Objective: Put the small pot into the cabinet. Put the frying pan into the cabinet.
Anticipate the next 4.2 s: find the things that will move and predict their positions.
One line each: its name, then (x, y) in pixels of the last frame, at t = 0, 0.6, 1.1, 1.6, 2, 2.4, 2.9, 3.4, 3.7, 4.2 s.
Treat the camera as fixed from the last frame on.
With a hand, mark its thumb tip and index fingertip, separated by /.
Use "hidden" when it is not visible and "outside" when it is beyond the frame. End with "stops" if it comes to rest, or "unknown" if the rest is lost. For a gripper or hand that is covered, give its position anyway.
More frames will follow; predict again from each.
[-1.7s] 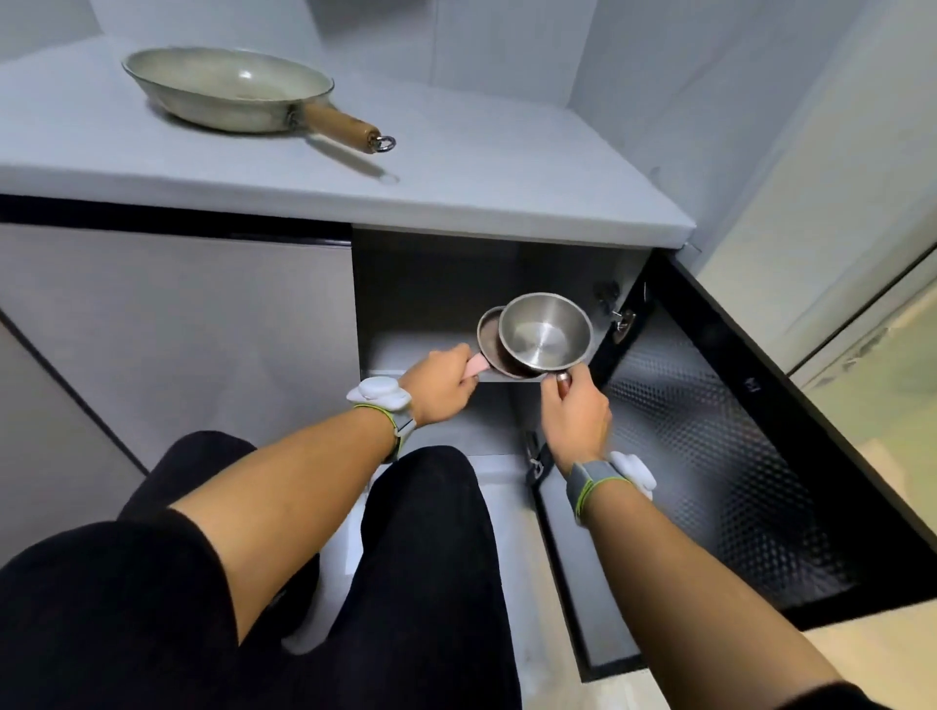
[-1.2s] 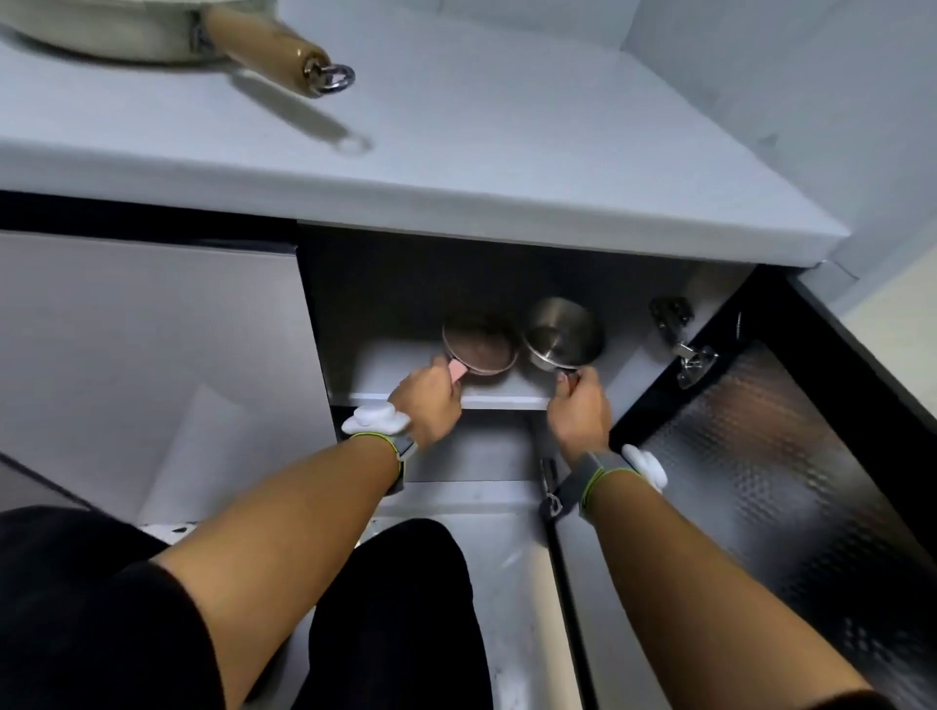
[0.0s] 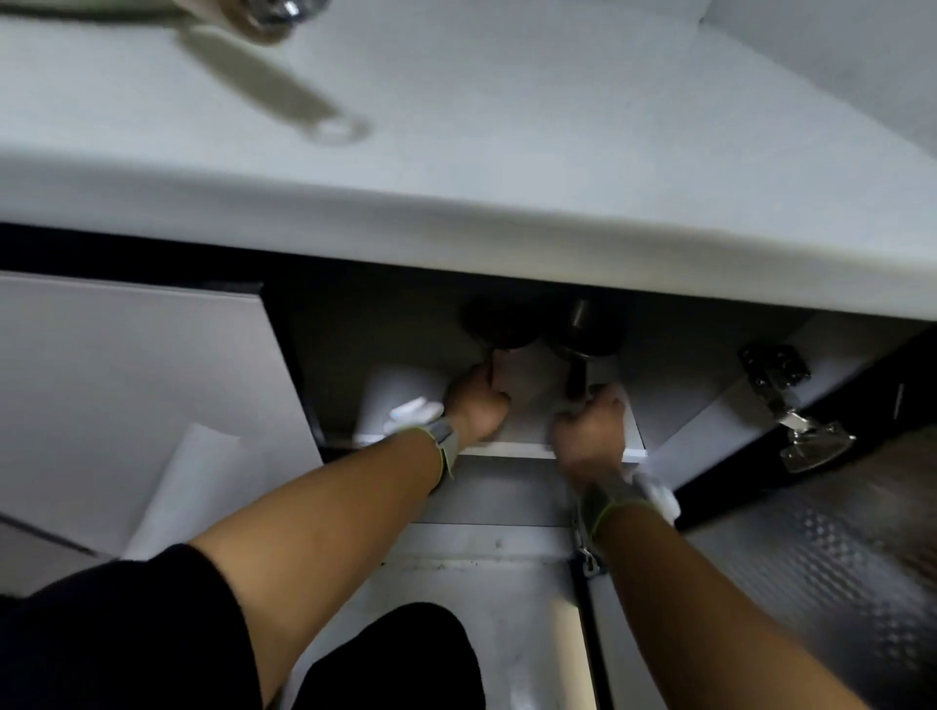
cream frying pan with wooden handle: (80, 7) (80, 7) (80, 7) outside outside outside (882, 50) (684, 534) (621, 592) (513, 405)
left hand: (500, 393)/(494, 380) (450, 411)/(465, 371) outside (44, 22)/(38, 46) outside/(44, 42) outside/(78, 32) (388, 419)/(411, 338) (442, 576)/(449, 538) (440, 612)/(442, 533) (457, 499)/(423, 485)
right hand: (568, 418)/(595, 395) (490, 412)/(481, 388) unknown

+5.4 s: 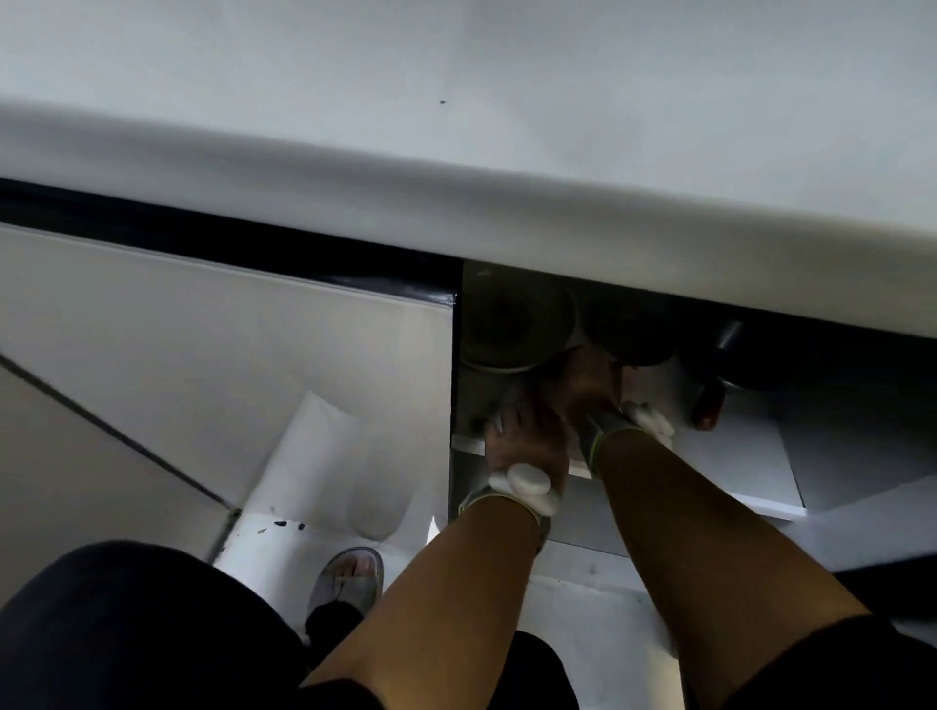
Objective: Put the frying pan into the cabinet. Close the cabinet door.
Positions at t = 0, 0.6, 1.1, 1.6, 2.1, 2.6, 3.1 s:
beige cabinet door with black trim: (900, 600) (900, 600) (900, 600) outside outside outside outside
left hand: (549, 462)/(535, 454) (592, 467)/(595, 441) outside unknown
right hand: (538, 366)/(553, 370) (646, 441)/(646, 415) outside unknown

